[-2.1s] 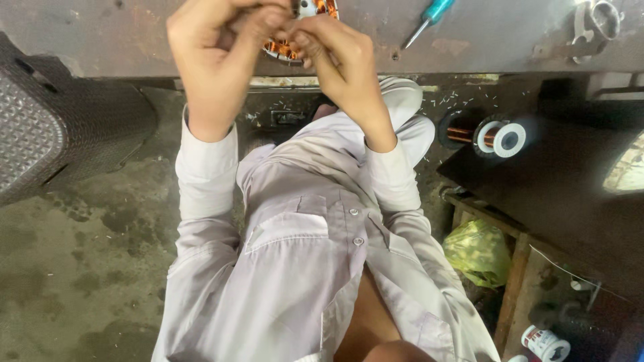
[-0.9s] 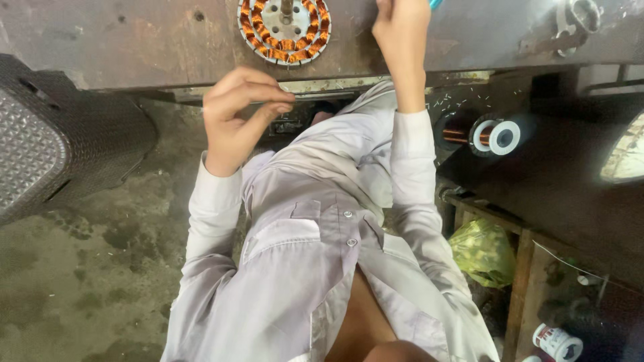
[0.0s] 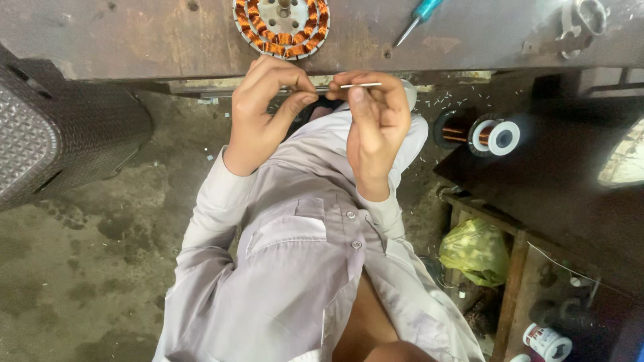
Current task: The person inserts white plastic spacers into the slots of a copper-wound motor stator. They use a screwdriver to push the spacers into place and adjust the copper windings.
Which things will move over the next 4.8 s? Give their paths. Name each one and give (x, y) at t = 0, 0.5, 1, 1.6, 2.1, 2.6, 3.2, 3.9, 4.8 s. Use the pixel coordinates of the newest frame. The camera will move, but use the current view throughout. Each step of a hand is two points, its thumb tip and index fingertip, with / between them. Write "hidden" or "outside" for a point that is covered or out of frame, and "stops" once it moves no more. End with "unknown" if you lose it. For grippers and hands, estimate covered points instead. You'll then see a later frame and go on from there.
copper-wound motor stator: (282, 16) (282, 16) (282, 16) (282, 16) (282, 16) (282, 16) (282, 16) (283, 23) (291, 56)
thin white plastic spacer: (360, 85) (351, 87) (344, 89) (320, 78) (299, 82) (290, 75) (278, 77) (266, 62) (292, 85)
left hand: (315, 95)/(304, 88) (314, 100)/(304, 90) (312, 98)/(302, 88) (289, 79)/(294, 64) (274, 79)/(274, 70) (269, 79)/(266, 61) (258, 63)/(254, 50) (251, 49)/(236, 27) (261, 69)/(236, 40)
right hand: (357, 92)/(360, 81) (351, 94)/(349, 85) (342, 96)/(342, 85) (315, 88)/(322, 80) (306, 87)/(316, 81) (292, 78)/(298, 70) (288, 77)/(289, 72) (297, 110)/(296, 114) (292, 86)/(293, 79)

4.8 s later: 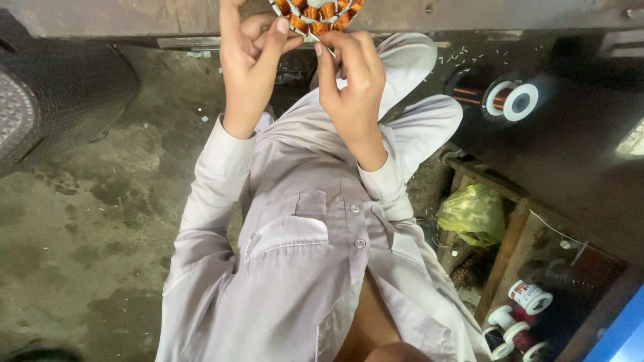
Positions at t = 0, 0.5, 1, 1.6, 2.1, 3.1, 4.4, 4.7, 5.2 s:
copper-wound motor stator: (317, 5) outside (319, 1) (320, 1) outside (314, 9) outside outside outside
teal-handled screwdriver: outside outside outside outside outside hidden outside (493, 31) (406, 35)
thin white plastic spacer: (322, 45) (322, 33) (312, 33) hidden hidden (323, 37) (331, 47) stops
left hand: (281, 22)/outside (282, 23)/outside (283, 24)/outside (285, 25)/outside (287, 25)/outside (283, 20)/outside (265, 19)/outside (277, 19)/outside (307, 14)/(299, 1)
right hand: (321, 47)/(324, 38) (322, 33)/(324, 27) (322, 40)/(320, 26) (317, 40)/(316, 27) (323, 47)/(315, 23) (320, 39)/(323, 25) outside (517, 34)/(512, 20) (358, 34)/outside

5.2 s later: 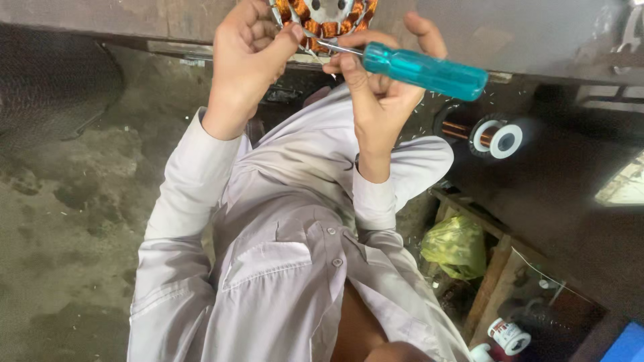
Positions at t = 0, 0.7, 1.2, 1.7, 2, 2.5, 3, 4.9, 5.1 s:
copper-wound motor stator: (324, 10) (323, 7) (320, 6) outside outside outside outside (313, 18) (310, 22)
teal-handled screwdriver: (397, 63) (387, 63) (374, 75) (297, 54) (305, 61) (308, 52) (306, 52) hidden hidden
left hand: (295, 31)/(288, 17) (295, 30)/(288, 4) (294, 30)/(285, 13) (262, 38)/(259, 29) (262, 37)/(255, 35) (266, 33)/(260, 24) (264, 31)/(256, 29) (287, 46)/(277, 36) (286, 47)/(276, 36)
right hand: (346, 57)/(411, 19) (334, 55)/(386, 46) (327, 41)/(346, 58) (274, 61)/(296, 44) (278, 63)/(304, 52) (278, 56)/(309, 38) (277, 60)/(299, 47) (462, 66)/(459, 73) (343, 100)/(357, 94)

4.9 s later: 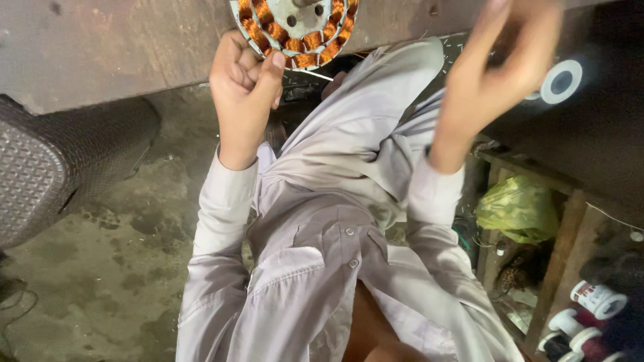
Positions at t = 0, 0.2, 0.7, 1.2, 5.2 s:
copper-wound motor stator: (296, 17) (294, 22) (298, 19) (301, 17) outside
thin white plastic spacer: (317, 74) (317, 74) (315, 74) (307, 66) hidden
left hand: (277, 54)/(265, 46) (277, 56)/(265, 47) (283, 53)/(268, 41) (287, 49)/(271, 40) outside
right hand: (469, 25)/(466, 34) (345, 95)/(357, 86) (329, 85)/(331, 77) (322, 71)/(323, 64) (425, 45)/(421, 50)

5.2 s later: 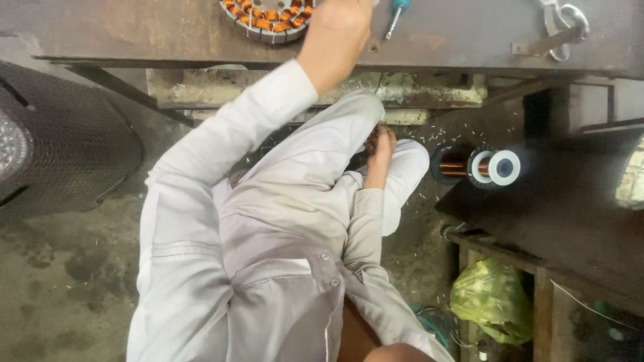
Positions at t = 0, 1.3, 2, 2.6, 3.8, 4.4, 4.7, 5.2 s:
copper-wound motor stator: (268, 9) hidden (261, 2) (267, 4) (278, 18) (278, 17) (280, 20) (276, 24)
teal-handled screwdriver: (401, 5) hidden (414, 14) (303, 54) (324, 40) (323, 32) (322, 30) (305, 15)
thin white plastic spacer: hidden outside (358, 310) stops
left hand: (369, 39)/(363, 24) (288, 315)/(299, 291) (252, 38)/(271, 60) (250, 25)/(272, 45) (272, 42)/(277, 58) (274, 42)/(279, 56) (275, 41)/(278, 60) (275, 41)/(275, 61)
right hand: (382, 111)/(380, 116) (385, 115)/(383, 124) outside (300, 62)/(329, 36) (297, 52)/(334, 39) (301, 45)/(335, 40) (296, 41)/(329, 35) (280, 43)/(290, 38)

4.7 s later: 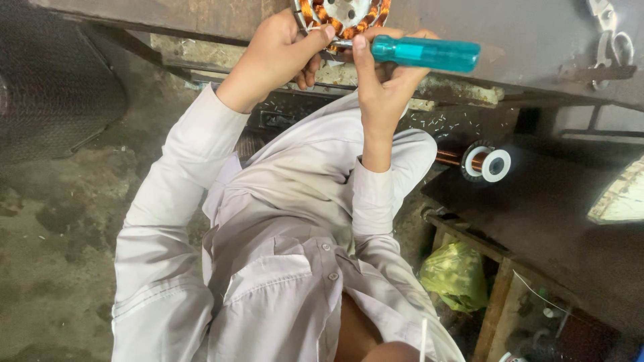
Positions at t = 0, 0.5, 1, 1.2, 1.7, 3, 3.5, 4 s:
copper-wound motor stator: (343, 9) (339, 16) (340, 11) (339, 7) (338, 14) (334, 37) stops
teal-handled screwdriver: (406, 50) (398, 34) (385, 41) (441, 26) (466, 23) hidden hidden hidden
thin white plastic spacer: (424, 340) (424, 340) (424, 340) (424, 340) (424, 340) (408, 144) (392, 133) (395, 127)
left hand: (330, 31)/(325, 49) (331, 31)/(325, 51) (328, 31)/(326, 41) (328, 31)/(324, 38) (321, 39)/(311, 41) (351, 115)/(358, 107) (360, 123)/(364, 112) (363, 121)/(368, 109)
right hand: (356, 37)/(394, 38) (340, 39)/(355, 38) (337, 32)/(352, 31) (395, 34)/(440, 13) (457, 16)/(485, 12) (401, 148)/(428, 142) (390, 139)/(406, 133) (389, 132)/(407, 128)

